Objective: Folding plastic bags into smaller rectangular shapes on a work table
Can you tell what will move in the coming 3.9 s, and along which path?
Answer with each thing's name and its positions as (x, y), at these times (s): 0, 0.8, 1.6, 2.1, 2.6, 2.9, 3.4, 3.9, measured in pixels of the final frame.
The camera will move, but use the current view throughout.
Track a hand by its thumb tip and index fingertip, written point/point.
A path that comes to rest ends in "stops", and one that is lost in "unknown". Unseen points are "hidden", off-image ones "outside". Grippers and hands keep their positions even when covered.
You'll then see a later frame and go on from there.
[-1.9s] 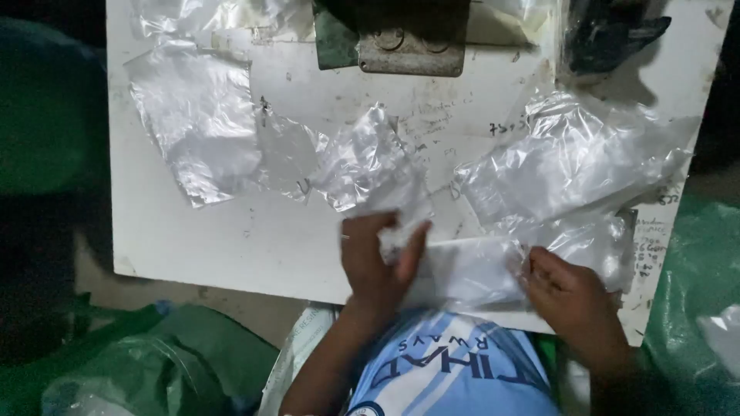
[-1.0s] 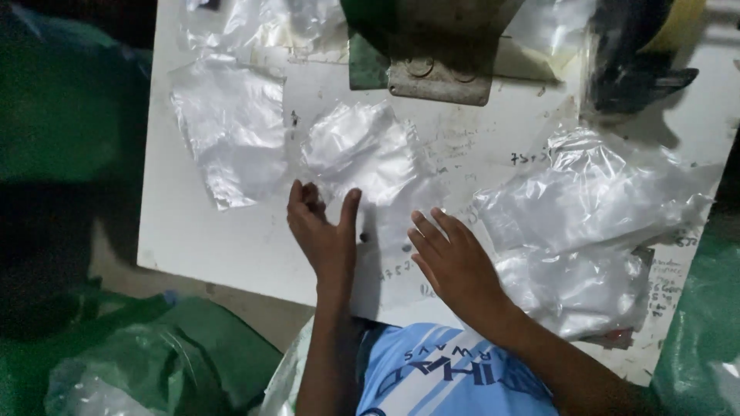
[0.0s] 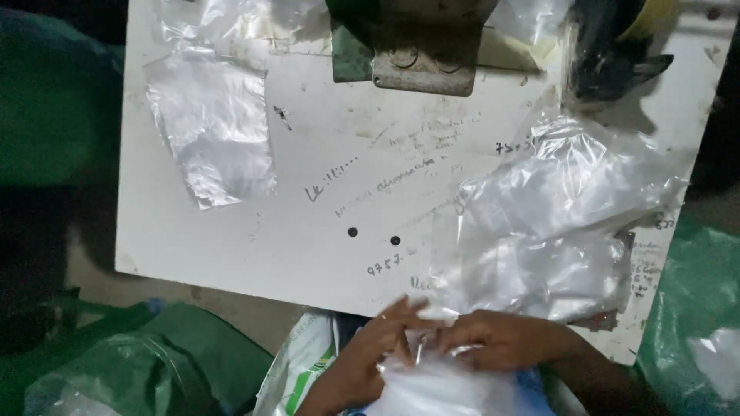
bundle of clear plastic bags: (434, 379) (434, 373) (414, 264) (449, 257) (449, 261) (428, 254) (427, 263) (417, 253)
single clear plastic sleeve: hidden hidden hidden (210, 137) (282, 170) (376, 246) (388, 220) (375, 228)
left hand: (374, 368)/(405, 365) (421, 368)/(434, 357) (398, 291)/(381, 253) (249, 171)/(232, 162) (319, 198)/(314, 200) (367, 219)/(372, 249) (409, 235)/(403, 238) (406, 244)/(390, 253)
right hand: (456, 365)/(439, 365) (441, 330)/(436, 341) (422, 279)/(425, 274) (429, 264)/(435, 236) (435, 264)/(440, 256) (420, 250)/(423, 242) (425, 273)/(417, 243) (427, 268)/(426, 266)

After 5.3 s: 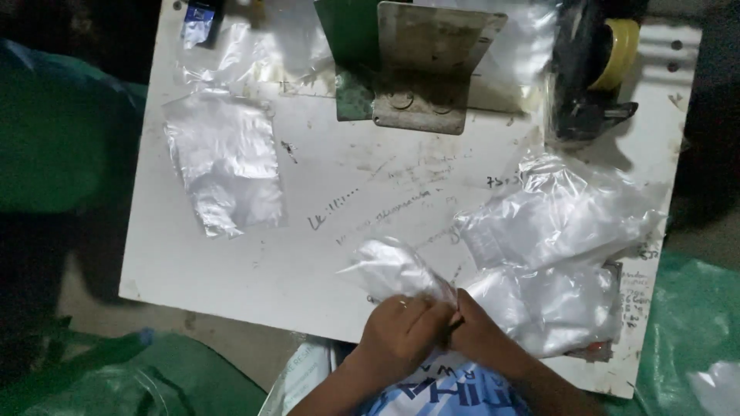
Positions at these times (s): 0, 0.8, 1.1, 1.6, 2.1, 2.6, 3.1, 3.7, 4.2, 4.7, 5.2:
bundle of clear plastic bags: (405, 277) (414, 274) (403, 253) (409, 267) (423, 278) (422, 286) (420, 258) (400, 269) (403, 287) (393, 292) (410, 319)
left hand: (454, 315)/(449, 308) (415, 298)/(392, 260) (365, 287)/(345, 247) (363, 274)/(364, 261) (383, 292)/(365, 250) (382, 281)/(377, 259) (394, 278)/(388, 246) (385, 254)/(388, 224) (400, 263)/(395, 254) (371, 267)/(372, 256) (394, 282)/(387, 281)
right hand: (439, 323)/(438, 306) (428, 261)/(427, 257) (447, 258)/(437, 269) (435, 278)/(431, 278) (459, 299)/(446, 290) (434, 281)/(432, 274) (430, 252)/(454, 226) (402, 258)/(411, 214) (415, 308)/(418, 268) (405, 327)/(385, 295) (415, 300)/(407, 265)

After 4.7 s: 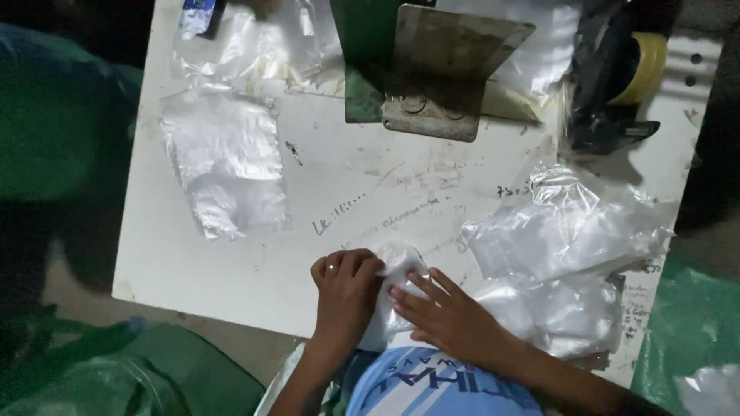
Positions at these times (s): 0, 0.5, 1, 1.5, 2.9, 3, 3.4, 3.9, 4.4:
bundle of clear plastic bags: (395, 295) (413, 321) (415, 320) (422, 315) (443, 265) (446, 260) (449, 286) (393, 153) (387, 130)
bundle of clear plastic bags: hidden hidden hidden hidden hidden hidden (546, 42) (546, 42) outside
bundle of clear plastic bags: hidden hidden hidden hidden hidden hidden (332, 7) (332, 7) outside
left hand: (378, 275)/(380, 265) (402, 292)/(394, 289) (402, 296)/(403, 291) (410, 292)/(406, 286) (465, 300)/(466, 297) (468, 299)/(471, 299) (434, 264)/(429, 261) (390, 143)/(373, 108) (332, 15)/(300, 14)
right hand: (411, 335)/(392, 303) (422, 308)/(414, 273) (425, 306)/(426, 295) (427, 291)/(430, 262) (590, 260)/(582, 260) (484, 269)/(499, 296) (462, 287)/(461, 274) (481, 145)/(521, 121) (505, 18)/(522, 31)

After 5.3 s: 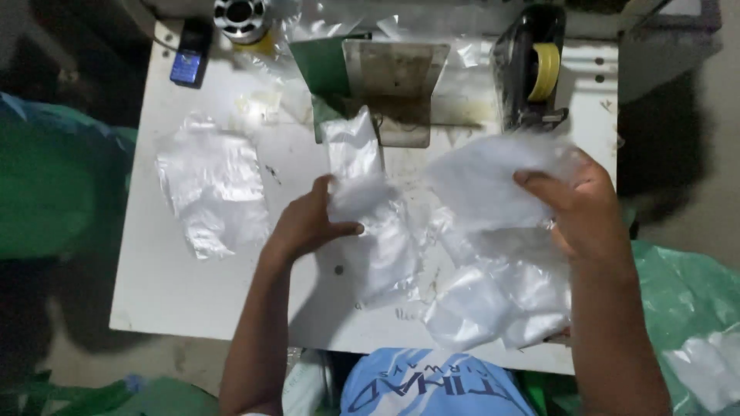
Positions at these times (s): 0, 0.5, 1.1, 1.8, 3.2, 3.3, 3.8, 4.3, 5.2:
bundle of clear plastic bags: (503, 179) (437, 236) (431, 346) (423, 296) (413, 287) (425, 287) (463, 296) (481, 272) (481, 272)
bundle of clear plastic bags: (372, 231) (360, 221) (360, 221) (360, 221) (360, 221) (360, 221) (360, 221) (361, 207) (403, 308)
single clear plastic sleeve: hidden hidden hidden (361, 309) (372, 267) (374, 275) hidden hidden hidden
left hand: (361, 231)/(331, 177) (428, 226)/(413, 245) (402, 335)/(385, 364) (350, 278)/(348, 278) (393, 270)/(387, 268) (410, 289)/(400, 284) (414, 300)/(414, 300) (362, 224)/(342, 242) (385, 307)/(360, 281)
right hand: (520, 173)/(531, 152) (495, 188)/(452, 177) (436, 405)/(415, 338) (413, 301)/(414, 289) (397, 298)/(395, 263) (395, 280)/(405, 259) (499, 297)/(483, 315) (384, 320)/(377, 272) (425, 324)/(422, 305)

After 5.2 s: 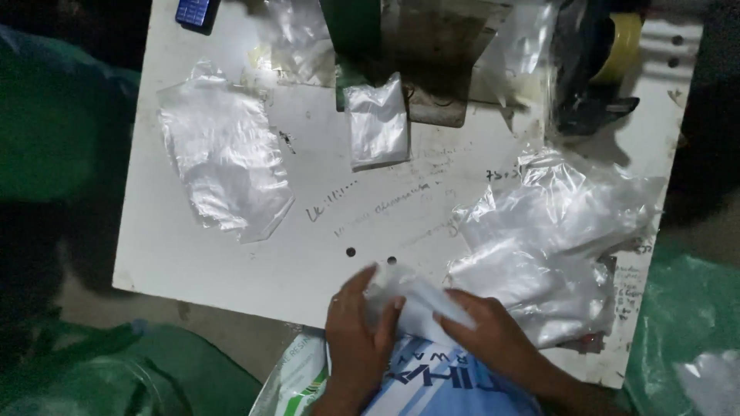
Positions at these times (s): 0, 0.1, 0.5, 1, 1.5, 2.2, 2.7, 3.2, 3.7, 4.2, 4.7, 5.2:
bundle of clear plastic bags: (416, 303) (434, 276) (436, 277) (448, 277) (403, 292) (390, 274) (410, 270) (410, 307) (410, 308) (401, 261) (412, 262) (425, 261)
single clear plastic sleeve: hidden hidden (237, 187) (283, 198) (355, 248) (375, 269) hidden hidden hidden hidden hidden hidden
left hand: (397, 301)/(372, 269) (408, 303)/(380, 261) (295, 224)/(291, 230) (295, 233)/(291, 229) (363, 253)/(370, 262) (441, 291)/(438, 287) (396, 249)/(393, 248) (404, 295)/(395, 270) (399, 279)/(385, 272) (403, 296)/(393, 291) (411, 288)/(404, 283) (443, 288)/(448, 287)
right hand: (436, 319)/(433, 297) (435, 290)/(433, 282) (424, 278)/(421, 264) (432, 273)/(443, 248) (400, 288)/(395, 285) (443, 303)/(434, 307) (416, 251)/(413, 242) (420, 299)/(423, 249) (416, 284)/(418, 275) (643, 74)/(634, 101) (622, 127)/(622, 146) (451, 269)/(476, 300)

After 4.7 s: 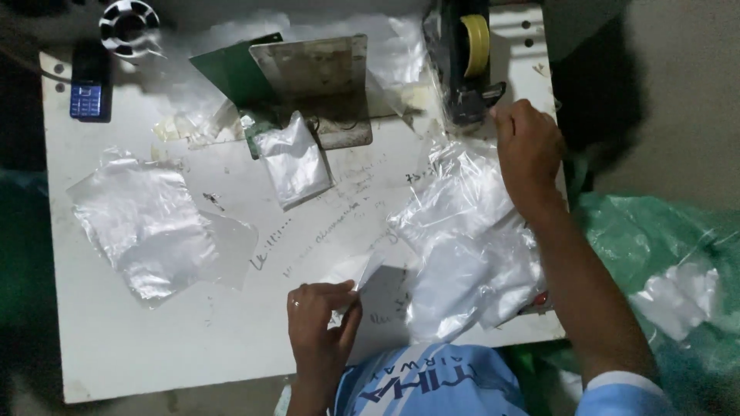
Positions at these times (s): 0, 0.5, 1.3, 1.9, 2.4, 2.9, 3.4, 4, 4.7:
bundle of clear plastic bags: (445, 289) (445, 289) (347, 296) (352, 317) (356, 314) (357, 313) (348, 277) (366, 282) (372, 264)
bundle of clear plastic bags: (353, 277) (368, 273) (317, 207) stops
left hand: (360, 302)/(348, 299) (391, 293)/(393, 290) (339, 291)/(330, 281) (345, 307)/(340, 301) (342, 310)/(346, 304) (332, 314)/(330, 316) (348, 304)/(338, 300) (383, 307)/(376, 305) (395, 291)/(395, 291)
right hand: (499, 110)/(505, 126) (393, 273)/(423, 296) (346, 282)/(340, 266) (369, 313)/(351, 262) (371, 298)/(375, 294) (435, 185)/(436, 172) (487, 111)/(493, 131) (504, 121)/(515, 149) (417, 263)/(424, 278)

